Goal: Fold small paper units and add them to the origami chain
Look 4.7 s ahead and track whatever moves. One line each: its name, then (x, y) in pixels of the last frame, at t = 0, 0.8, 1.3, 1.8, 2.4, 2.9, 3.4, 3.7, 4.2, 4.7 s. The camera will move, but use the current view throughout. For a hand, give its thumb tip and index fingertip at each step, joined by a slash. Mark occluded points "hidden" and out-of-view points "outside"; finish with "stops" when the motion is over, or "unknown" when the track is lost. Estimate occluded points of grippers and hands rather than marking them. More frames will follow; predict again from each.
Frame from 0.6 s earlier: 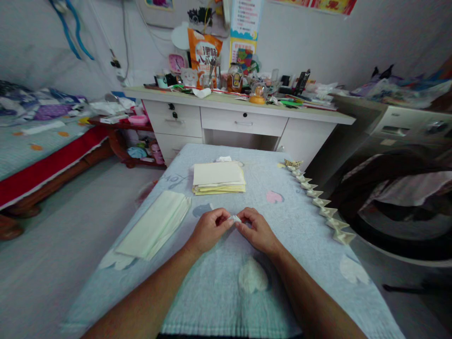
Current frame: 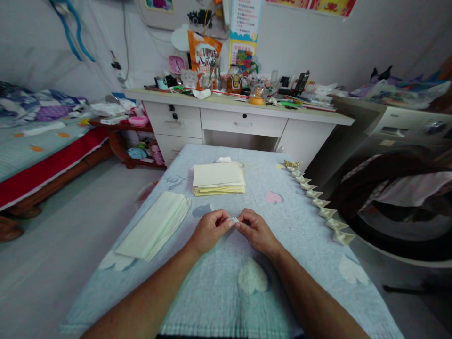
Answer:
left hand: (233, 221)/(228, 227) (234, 220)/(231, 224) (235, 222)/(231, 227) (235, 220)/(234, 214) (229, 218)/(229, 213) (233, 219)/(234, 215) (237, 221)/(233, 216) (235, 222)/(233, 216) (232, 223)/(232, 215) (226, 215)/(229, 212)
right hand: (234, 222)/(240, 229) (235, 222)/(238, 228) (233, 224)/(238, 229) (237, 219)/(238, 223) (241, 218)/(235, 213) (240, 218)/(235, 216) (238, 220)/(237, 222) (237, 221)/(236, 223) (240, 219)/(240, 220) (248, 211)/(249, 212)

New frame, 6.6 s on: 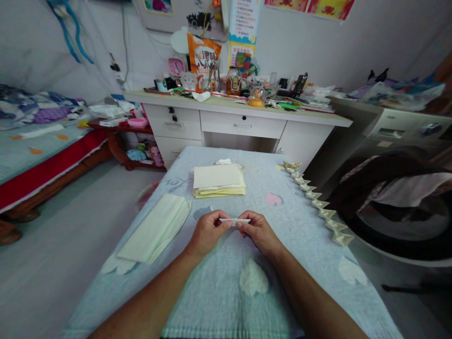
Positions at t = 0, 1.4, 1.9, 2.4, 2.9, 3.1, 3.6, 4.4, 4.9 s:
small folded pale paper unit: (234, 221) (235, 220) (233, 221) (236, 216) (238, 218) (237, 218) (237, 217) (246, 277) (249, 276)
left hand: (233, 222)/(229, 225) (228, 215)/(226, 219) (231, 218)/(229, 218) (232, 219)/(233, 215) (235, 226)/(237, 218) (234, 226)/(236, 218) (235, 225)/(237, 218) (233, 222)/(238, 219) (246, 281)/(247, 268)
right hand: (237, 223)/(239, 225) (237, 225)/(236, 217) (238, 225)/(233, 215) (237, 221)/(237, 217) (236, 223)/(240, 220) (236, 223)/(240, 220) (236, 223)/(239, 220) (237, 223)/(238, 221) (244, 223)/(242, 220)

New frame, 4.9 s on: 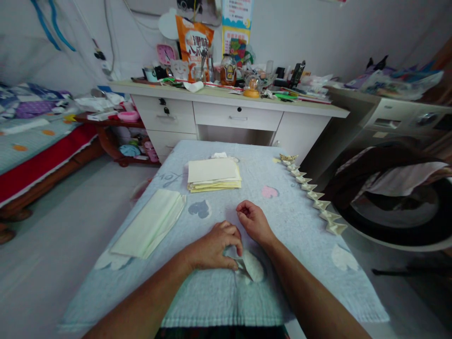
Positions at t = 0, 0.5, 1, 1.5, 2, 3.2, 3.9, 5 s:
small folded pale paper unit: (244, 266) (233, 216) (229, 214) (229, 216) (231, 219) (230, 223) (229, 220) (228, 215)
left hand: (241, 272)/(242, 260) (229, 218)/(229, 220) (229, 217)/(227, 219) (230, 216)/(229, 212) (232, 223)/(229, 216) (231, 229)/(230, 225) (229, 217)/(226, 217) (229, 217)/(226, 217)
right hand: (240, 216)/(237, 213) (236, 215)/(236, 214) (230, 218)/(233, 215) (233, 215)/(233, 212) (232, 221)/(232, 214) (233, 226)/(233, 220) (230, 221)/(231, 215) (230, 221)/(230, 220)

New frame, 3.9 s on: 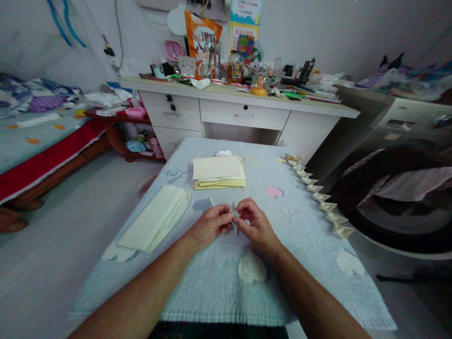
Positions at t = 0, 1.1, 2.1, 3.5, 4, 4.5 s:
right hand: (235, 219)/(236, 213) (235, 219)/(235, 218) stops

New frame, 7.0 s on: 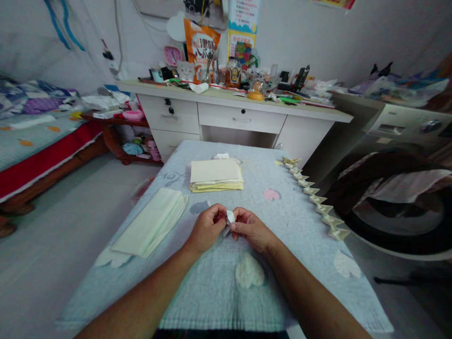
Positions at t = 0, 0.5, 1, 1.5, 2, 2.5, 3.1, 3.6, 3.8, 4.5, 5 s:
small folded pale paper unit: (230, 220) (229, 219) (231, 213) (232, 216) (231, 216) (231, 218) (234, 216) (235, 222) (240, 219) (286, 176) hidden
left hand: (230, 218)/(229, 218) (229, 217)/(229, 213) (232, 221)/(230, 208) (230, 221)/(232, 206) (232, 220)/(230, 209) (229, 215)/(231, 214) (229, 217)/(231, 212) (232, 219)/(232, 215) (232, 217)/(233, 214) (232, 219)/(233, 217) (232, 220)/(232, 220)
right hand: (230, 227)/(234, 223) (234, 221)/(235, 220) (238, 215)/(238, 207) (241, 211)/(240, 211) (239, 211)/(241, 212) (237, 212)/(240, 213) (242, 214)/(241, 208) (244, 219)/(237, 222) (254, 216)/(247, 220) (294, 176)/(290, 177) (292, 165)/(288, 166)

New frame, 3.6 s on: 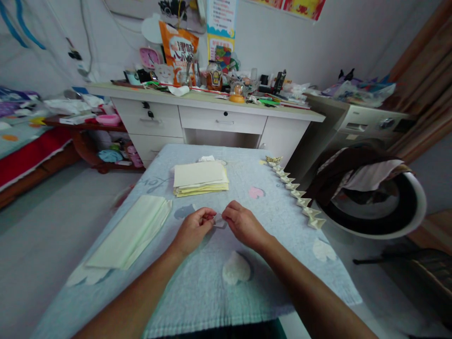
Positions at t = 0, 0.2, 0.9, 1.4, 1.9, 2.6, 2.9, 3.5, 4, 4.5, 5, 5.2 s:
small folded pale paper unit: (220, 222) (225, 219) (269, 174) hidden hidden hidden hidden hidden hidden hidden hidden hidden
right hand: (228, 219)/(221, 223) (238, 215)/(232, 220) (276, 173)/(273, 175) (274, 164)/(271, 164) (271, 167)/(269, 166) (266, 173)/(266, 170) (266, 173)/(267, 170) (265, 173)/(266, 171) (265, 173)/(266, 170) (270, 170)/(269, 165) (270, 165)/(268, 167) (270, 165)/(267, 168)

